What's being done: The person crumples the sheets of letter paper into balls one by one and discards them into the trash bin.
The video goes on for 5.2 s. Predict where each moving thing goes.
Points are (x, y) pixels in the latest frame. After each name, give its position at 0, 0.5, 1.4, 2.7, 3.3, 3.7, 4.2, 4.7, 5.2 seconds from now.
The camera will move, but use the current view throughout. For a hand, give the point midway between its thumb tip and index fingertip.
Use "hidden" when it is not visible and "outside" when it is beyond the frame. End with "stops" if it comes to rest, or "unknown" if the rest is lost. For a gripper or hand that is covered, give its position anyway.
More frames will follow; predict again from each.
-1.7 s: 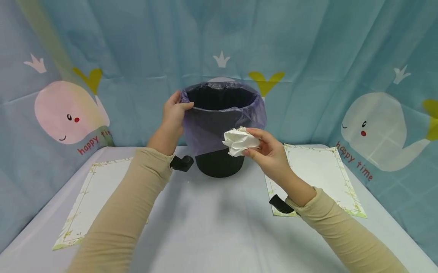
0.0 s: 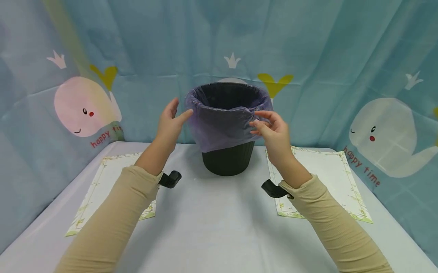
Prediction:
letter paper with floral border: (111, 186) (111, 186) (111, 186) (130, 183) (136, 176) (149, 178) (165, 179) (178, 171) (205, 171)
left hand: (177, 103) (147, 138) (103, 185) (114, 190) (135, 189) (139, 191) (140, 191) (156, 177) (191, 172)
right hand: (251, 117) (226, 138) (159, 179) (147, 193) (148, 193) (153, 183) (173, 178) (178, 182) (215, 172)

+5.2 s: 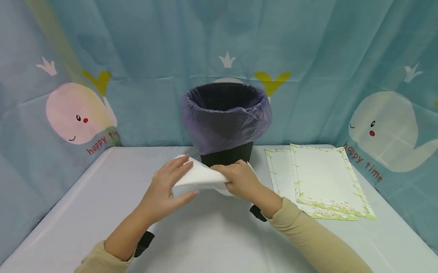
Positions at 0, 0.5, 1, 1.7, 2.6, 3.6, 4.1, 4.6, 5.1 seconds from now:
letter paper with floral border: (203, 175) (214, 176) (212, 171) (223, 177) (217, 178) (208, 163) (212, 169) (212, 163) (219, 164)
left hand: (188, 177) (202, 176) (188, 170) (207, 171) (216, 173) (191, 153) (193, 156) (193, 153) (203, 153)
right hand: (213, 175) (223, 180) (237, 163) (233, 181) (210, 183) (224, 159) (230, 161) (225, 157) (216, 167)

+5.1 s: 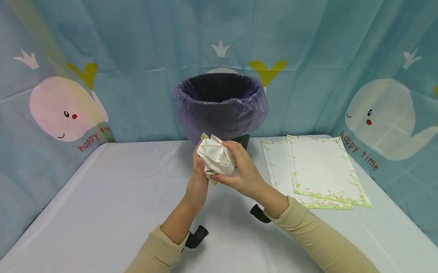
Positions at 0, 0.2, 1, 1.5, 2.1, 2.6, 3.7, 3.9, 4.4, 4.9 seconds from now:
letter paper with floral border: (215, 158) (219, 157) (217, 179) (218, 176) (218, 172) (214, 169) (222, 165) (220, 160) (221, 153) (227, 153)
left hand: (198, 147) (206, 149) (212, 179) (213, 175) (208, 170) (204, 165) (219, 171) (216, 162) (213, 157) (212, 156)
right hand: (212, 161) (217, 163) (218, 177) (217, 175) (214, 169) (215, 171) (221, 165) (218, 159) (216, 155) (221, 156)

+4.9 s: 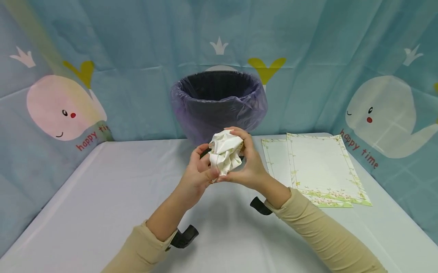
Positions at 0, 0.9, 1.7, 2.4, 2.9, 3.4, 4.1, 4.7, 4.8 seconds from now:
letter paper with floral border: (225, 152) (216, 161) (216, 164) (217, 161) (222, 170) (221, 167) (219, 159) (218, 155) (217, 154)
left hand: (210, 155) (212, 159) (212, 169) (211, 172) (212, 180) (212, 175) (214, 165) (211, 161) (211, 159)
right hand: (219, 155) (212, 167) (213, 173) (216, 157) (215, 174) (215, 172) (216, 159) (216, 157) (215, 155)

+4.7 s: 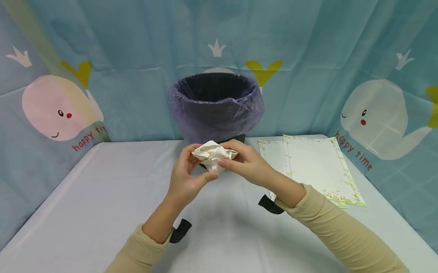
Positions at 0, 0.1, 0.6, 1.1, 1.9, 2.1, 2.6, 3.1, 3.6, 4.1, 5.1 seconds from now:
letter paper with floral border: (214, 155) (214, 155) (221, 161) (221, 157) (218, 155) (220, 158) (221, 158) (219, 159) (226, 160) stops
left hand: (207, 161) (207, 160) (212, 167) (213, 163) (211, 153) (214, 157) (216, 156) (211, 153) (219, 159) (221, 152) (221, 158)
right hand: (212, 158) (212, 156) (216, 167) (220, 163) (217, 157) (217, 161) (218, 161) (216, 166) (221, 170) (226, 166) (218, 162)

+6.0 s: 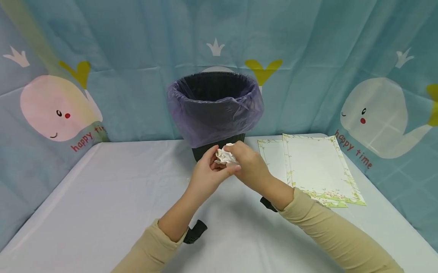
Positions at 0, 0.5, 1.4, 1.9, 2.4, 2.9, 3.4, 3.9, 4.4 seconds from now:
letter paper with floral border: (226, 157) (225, 166) (226, 152) (224, 158) (224, 156) (223, 158) (221, 166) (221, 166) (218, 159)
left hand: (222, 155) (219, 164) (216, 152) (215, 153) (216, 154) (216, 155) (214, 159) (218, 165) (214, 157)
right hand: (221, 158) (221, 171) (221, 158) (217, 166) (217, 161) (218, 158) (222, 168) (220, 171) (212, 165)

